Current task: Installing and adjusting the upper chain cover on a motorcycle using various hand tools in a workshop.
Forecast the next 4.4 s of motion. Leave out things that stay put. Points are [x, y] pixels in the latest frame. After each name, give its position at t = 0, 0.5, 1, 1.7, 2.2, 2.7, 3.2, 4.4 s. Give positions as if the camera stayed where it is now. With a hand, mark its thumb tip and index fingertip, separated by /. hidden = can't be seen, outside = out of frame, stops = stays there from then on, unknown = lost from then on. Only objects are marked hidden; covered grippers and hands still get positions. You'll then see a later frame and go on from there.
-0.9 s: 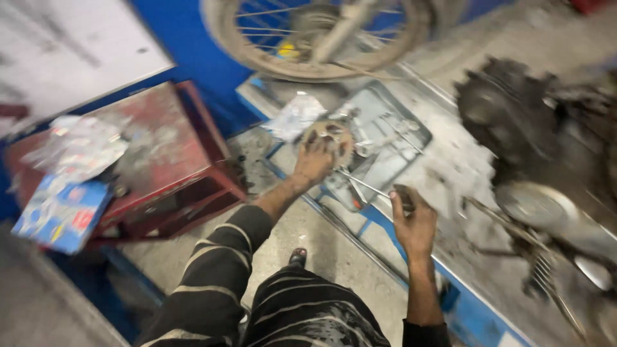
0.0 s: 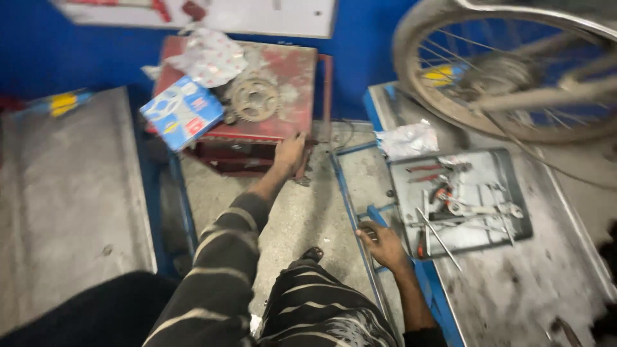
clear plastic bag: [409, 141] [413, 137] [355, 172] hidden hidden hidden hidden hidden
small plastic wrapper: hidden [448, 157] [448, 157] [448, 157] [449, 164] [403, 145] hidden hidden
steel T-handle socket wrench: [439, 238] [439, 238] [439, 238] [439, 238] [439, 238] [439, 238] [442, 244] [442, 223]
left hand: [306, 147]/[307, 132] [401, 152]/[395, 147] [352, 175]/[350, 170] [467, 185]/[461, 181] [465, 183]/[456, 174] [419, 176]/[413, 164] [450, 245]/[456, 229] [448, 217]/[438, 206]
right hand: [357, 229]/[360, 226] [396, 264]/[394, 261] [409, 288]/[404, 286] [408, 302]/[403, 298] [413, 292]/[407, 290] [411, 289]/[407, 285] [410, 297]/[405, 294] [436, 256]/[425, 258]

